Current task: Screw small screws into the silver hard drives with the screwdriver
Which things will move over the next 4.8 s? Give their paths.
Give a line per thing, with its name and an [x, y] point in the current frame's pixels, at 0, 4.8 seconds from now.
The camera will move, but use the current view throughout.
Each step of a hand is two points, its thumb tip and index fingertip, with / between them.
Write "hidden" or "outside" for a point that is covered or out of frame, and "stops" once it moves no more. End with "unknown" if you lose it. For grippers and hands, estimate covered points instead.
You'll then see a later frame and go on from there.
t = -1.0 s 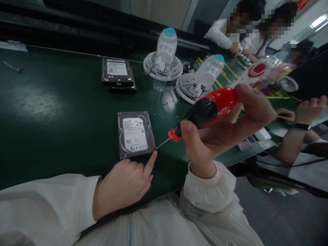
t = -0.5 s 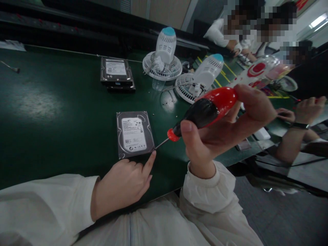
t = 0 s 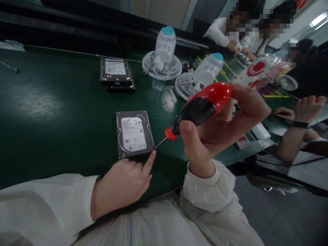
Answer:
red and black screwdriver: [189, 115] [182, 111]
left hand: [148, 173]/[155, 153] [62, 96]/[96, 110]
right hand: [180, 127]/[235, 89] [172, 117]/[174, 74]

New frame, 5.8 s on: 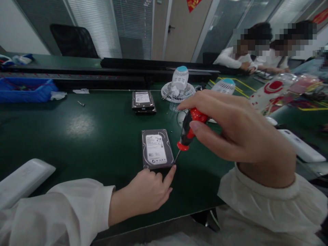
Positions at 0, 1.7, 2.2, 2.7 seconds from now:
red and black screwdriver: [187, 135] [192, 131] [194, 135] [196, 136]
right hand: [192, 124]/[183, 118] [196, 129]/[185, 122] [198, 135]/[189, 123] [205, 119]/[192, 105]

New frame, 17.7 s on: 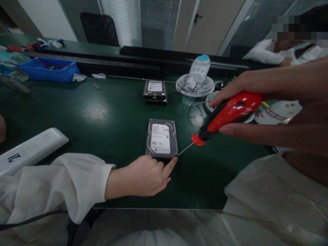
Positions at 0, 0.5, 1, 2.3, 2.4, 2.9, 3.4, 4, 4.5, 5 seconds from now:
red and black screwdriver: hidden hidden hidden hidden hidden [233, 166] [218, 168] [205, 183] stops
small screw: hidden hidden hidden hidden hidden hidden hidden hidden [200, 122] [163, 146]
left hand: [169, 179]/[175, 159] [169, 179]/[176, 159] [169, 178]/[176, 158] [167, 176]/[175, 158] [168, 177]/[175, 158] [168, 178]/[176, 158] [166, 179]/[176, 167] [143, 147]/[146, 148] [140, 141]/[146, 144] [152, 150]/[151, 148]

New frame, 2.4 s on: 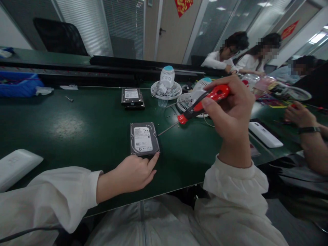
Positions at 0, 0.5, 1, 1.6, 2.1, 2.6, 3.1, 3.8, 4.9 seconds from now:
red and black screwdriver: [193, 111] [190, 144] [185, 149] [177, 162] stops
small screw: hidden hidden hidden hidden [173, 119] [144, 143] [142, 153] [142, 154] [143, 157]
left hand: [154, 170]/[158, 153] [154, 171]/[159, 153] [153, 172]/[159, 160] [128, 149]/[130, 149] [124, 144]/[130, 146] [136, 149]/[135, 147] [140, 153]/[140, 155] [140, 154]/[140, 155] [139, 156]/[142, 157]
right hand: [200, 100]/[203, 92] [193, 154]/[203, 148] [186, 158]/[192, 153] [174, 125]/[176, 122] [170, 118]/[171, 118] [144, 142]/[146, 145] [140, 154]/[142, 155] [140, 156]/[142, 156] [143, 158]/[142, 159]

